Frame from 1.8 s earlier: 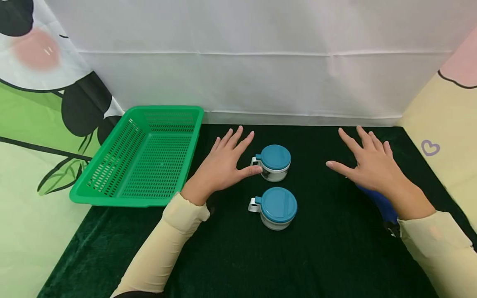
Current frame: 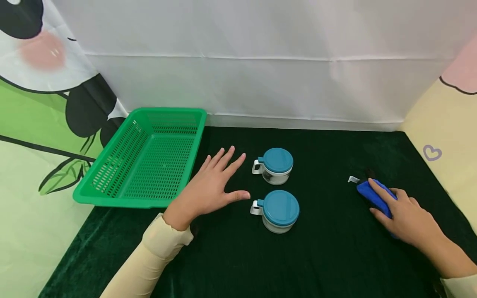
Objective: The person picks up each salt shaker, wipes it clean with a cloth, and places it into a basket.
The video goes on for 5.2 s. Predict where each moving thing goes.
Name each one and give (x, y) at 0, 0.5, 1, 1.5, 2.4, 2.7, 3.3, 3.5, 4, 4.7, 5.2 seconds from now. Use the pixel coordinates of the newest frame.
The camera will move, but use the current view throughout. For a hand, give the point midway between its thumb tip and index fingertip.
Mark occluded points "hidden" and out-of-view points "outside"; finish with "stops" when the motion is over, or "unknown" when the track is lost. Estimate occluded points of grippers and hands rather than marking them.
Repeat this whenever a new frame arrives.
salt shaker with blue lid: (280, 212) (280, 212) (280, 212) (280, 212) (280, 208) (278, 200) (275, 168) (280, 157) (292, 152) (290, 145) (290, 144)
blue cleaning cloth: (376, 199) (375, 196) (375, 197) (377, 190) (370, 188) (363, 187) (346, 177) (343, 169) (332, 157) (325, 164) (325, 166)
left hand: (240, 173) (245, 177) (249, 186) (254, 203) (256, 197) (254, 189) (246, 159) (249, 153) (260, 152) stops
right hand: (361, 193) (362, 195) (362, 195) (365, 188) (357, 183) (347, 177) (328, 164) (327, 154) (318, 139) (311, 149) (311, 150)

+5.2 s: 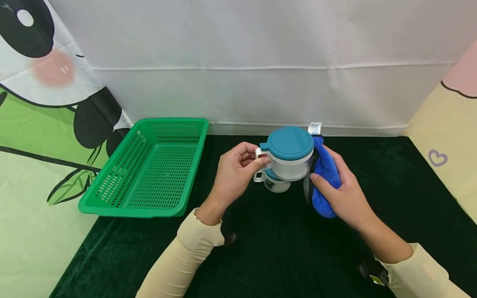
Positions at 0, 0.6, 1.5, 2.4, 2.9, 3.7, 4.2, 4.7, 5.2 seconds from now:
blue cleaning cloth: (323, 175) (325, 179) (317, 186) (316, 184) (310, 181) (309, 179) (312, 174) (305, 173) (306, 167)
right hand: (311, 158) (312, 161) (308, 172) (305, 177) (299, 183) (300, 175) (301, 170) (291, 176) (292, 173)

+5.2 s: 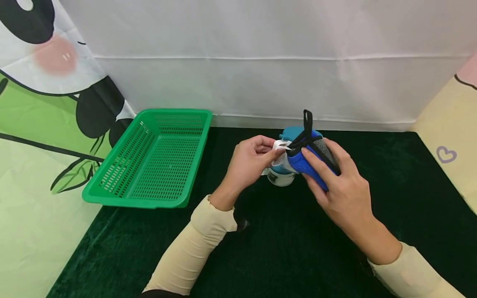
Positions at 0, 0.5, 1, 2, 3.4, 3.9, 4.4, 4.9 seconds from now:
salt shaker with blue lid: (291, 144) (291, 144) (293, 143) (298, 148) (301, 174) (305, 183) (311, 190) (311, 191)
blue cleaning cloth: (312, 161) (313, 162) (311, 164) (328, 172) (339, 171) (342, 173) stops
left hand: (273, 148) (272, 147) (274, 147) (269, 155) (267, 172) (270, 179) (274, 184) (276, 184)
right hand: (296, 167) (298, 166) (296, 169) (326, 149) (318, 149) (317, 151) (311, 156) (311, 158)

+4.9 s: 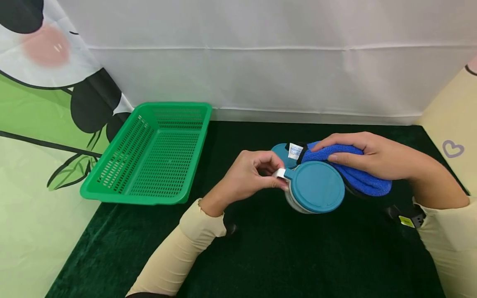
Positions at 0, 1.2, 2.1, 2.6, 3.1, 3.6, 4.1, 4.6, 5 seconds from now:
salt shaker with blue lid: (315, 188) (319, 189) (309, 165) (298, 138) (288, 134) (298, 147) (302, 156) (299, 163) (291, 151)
blue cleaning cloth: (349, 168) (344, 168) (341, 163) (331, 164) (324, 207) (357, 150) (335, 143) (310, 145) (315, 147)
left hand: (278, 180) (282, 181) (273, 163) (266, 146) (258, 141) (266, 152) (272, 158) (275, 158) (266, 150)
right hand: (315, 154) (305, 159) (310, 139) (330, 140) (311, 179) (347, 124) (309, 122) (289, 144) (296, 150)

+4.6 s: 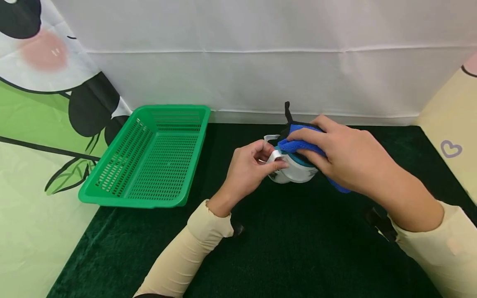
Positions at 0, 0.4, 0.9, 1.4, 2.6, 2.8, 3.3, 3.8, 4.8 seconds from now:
salt shaker with blue lid: (298, 164) (290, 152) (300, 157) (304, 167) (302, 155) (303, 161) (294, 163) (295, 147) (298, 154)
blue cleaning cloth: (309, 146) (313, 148) (341, 150) (321, 143) (339, 146) (334, 141) (304, 149) (336, 144) (330, 145)
left hand: (274, 159) (265, 152) (264, 157) (273, 163) (267, 156) (270, 158) (268, 154) (263, 150) (268, 154)
right hand: (288, 146) (295, 151) (316, 125) (292, 135) (315, 121) (302, 125) (288, 159) (318, 132) (309, 146)

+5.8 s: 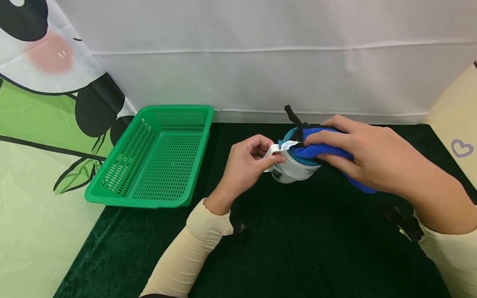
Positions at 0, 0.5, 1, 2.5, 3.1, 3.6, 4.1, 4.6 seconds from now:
salt shaker with blue lid: (300, 159) (303, 159) (287, 138) (176, 144) (174, 158) (174, 164) (166, 169) (168, 172)
blue cleaning cloth: (323, 147) (325, 142) (342, 179) (351, 192) (352, 195) stops
left hand: (274, 154) (275, 154) (257, 140) (155, 141) (153, 157) (153, 165) (143, 178) (147, 153)
right hand: (308, 150) (305, 146) (317, 180) (322, 189) (323, 193) stops

